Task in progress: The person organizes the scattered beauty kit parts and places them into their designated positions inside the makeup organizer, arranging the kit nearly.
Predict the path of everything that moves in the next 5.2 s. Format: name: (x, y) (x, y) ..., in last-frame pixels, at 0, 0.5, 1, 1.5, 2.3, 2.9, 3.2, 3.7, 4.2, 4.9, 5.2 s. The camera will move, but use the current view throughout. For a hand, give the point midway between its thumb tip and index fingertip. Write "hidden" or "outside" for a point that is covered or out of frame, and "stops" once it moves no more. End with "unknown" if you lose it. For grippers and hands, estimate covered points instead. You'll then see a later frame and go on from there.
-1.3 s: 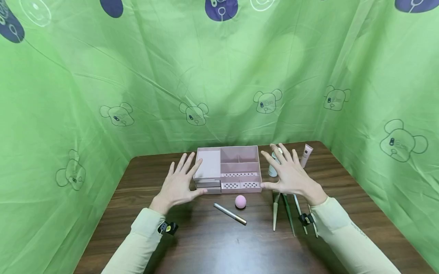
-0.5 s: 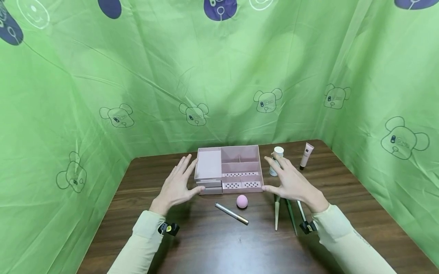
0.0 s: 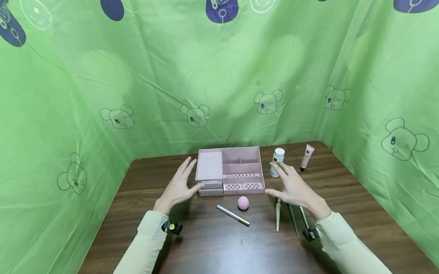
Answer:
cream-handled wide makeup brush: (278, 211) (278, 211) (278, 211) (278, 211) (276, 211) (277, 212) (278, 211) (279, 209) (277, 200) (264, 186) (258, 181)
right hand: (268, 178) (271, 181) (271, 188) (273, 192) (273, 200) (274, 204) (276, 205) (275, 199) (272, 188) (260, 177) (253, 172)

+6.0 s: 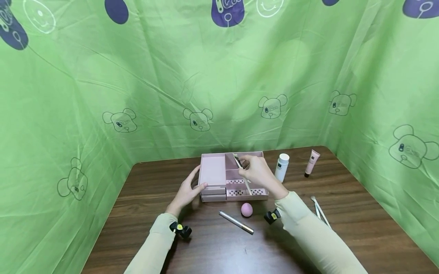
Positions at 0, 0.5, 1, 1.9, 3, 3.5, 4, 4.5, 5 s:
cream-handled wide makeup brush: (244, 175) (232, 169) (223, 165) (214, 165) (208, 166) (208, 170) stops
right hand: (238, 165) (228, 160) (220, 156) (210, 155) (207, 155) (205, 154) (206, 154) (212, 154) (218, 156)

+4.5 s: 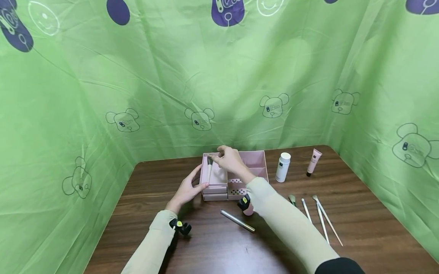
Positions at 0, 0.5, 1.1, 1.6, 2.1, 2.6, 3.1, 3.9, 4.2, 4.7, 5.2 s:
right hand: (213, 154) (219, 156) (225, 159) (233, 162) (245, 166) (257, 169) (268, 174) (280, 180) (284, 185) (287, 189) (289, 194)

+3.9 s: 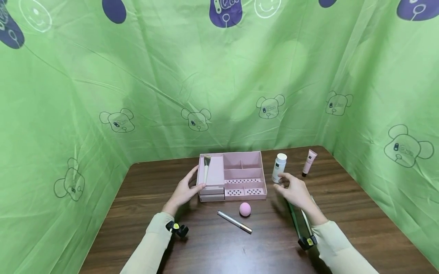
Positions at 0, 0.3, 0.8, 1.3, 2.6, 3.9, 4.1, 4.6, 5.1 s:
green-handled makeup brush: (295, 219) (295, 219) (295, 219) (295, 219) (297, 220) (298, 221) (300, 220) (303, 213) (301, 207)
right hand: (277, 181) (281, 185) (284, 190) (286, 194) (287, 202) (288, 207) (288, 205) (286, 197) (282, 192)

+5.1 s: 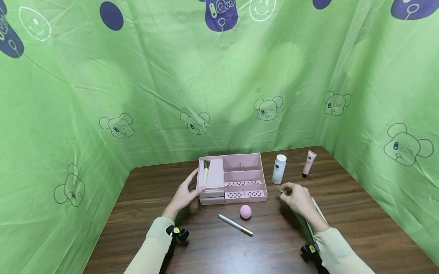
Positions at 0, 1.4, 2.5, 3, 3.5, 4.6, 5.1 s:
green-handled makeup brush: (294, 209) (268, 193) (248, 180) (239, 175) (232, 173) (223, 169) (220, 167)
right hand: (283, 193) (261, 175) (244, 163) (235, 157) (229, 156) (221, 153) (217, 151)

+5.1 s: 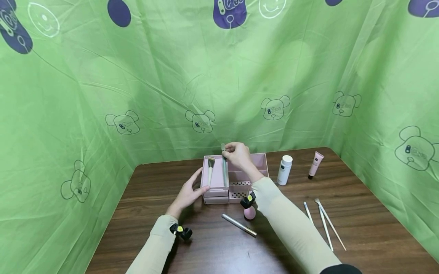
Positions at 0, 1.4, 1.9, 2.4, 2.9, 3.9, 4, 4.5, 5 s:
right hand: (222, 151) (217, 149) (217, 149) (219, 150) (220, 150) (229, 155) (230, 156) (238, 159) (246, 163)

